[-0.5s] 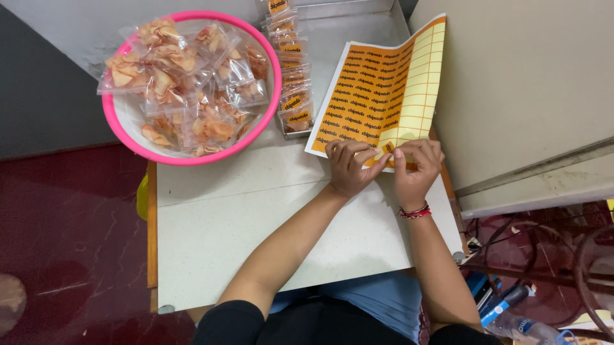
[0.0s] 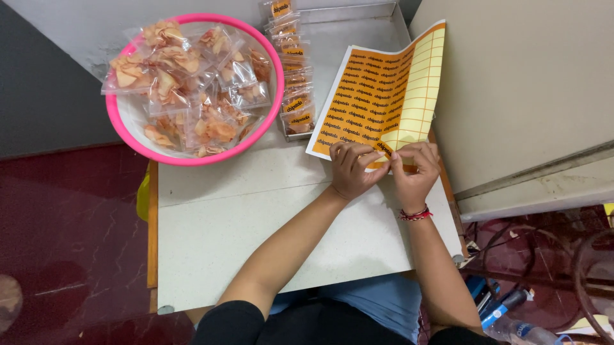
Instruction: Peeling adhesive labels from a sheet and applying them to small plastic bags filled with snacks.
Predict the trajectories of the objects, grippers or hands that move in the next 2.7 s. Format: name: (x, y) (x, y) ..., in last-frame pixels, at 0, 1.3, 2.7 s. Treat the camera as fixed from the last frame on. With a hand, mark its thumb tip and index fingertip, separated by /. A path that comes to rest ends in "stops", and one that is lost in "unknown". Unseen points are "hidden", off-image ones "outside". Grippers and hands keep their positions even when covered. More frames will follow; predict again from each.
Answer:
orange and yellow label sheet: (384, 98) (370, 106) (370, 106)
small orange adhesive label: (385, 148) hidden (214, 48)
clear plastic snack bag: (244, 80) (232, 89) (227, 77)
left hand: (391, 159)/(381, 154) (322, 175)/(317, 164) (315, 176)/(308, 162)
right hand: (392, 149)/(392, 158) (227, 96)/(205, 68) (228, 51)/(213, 37)

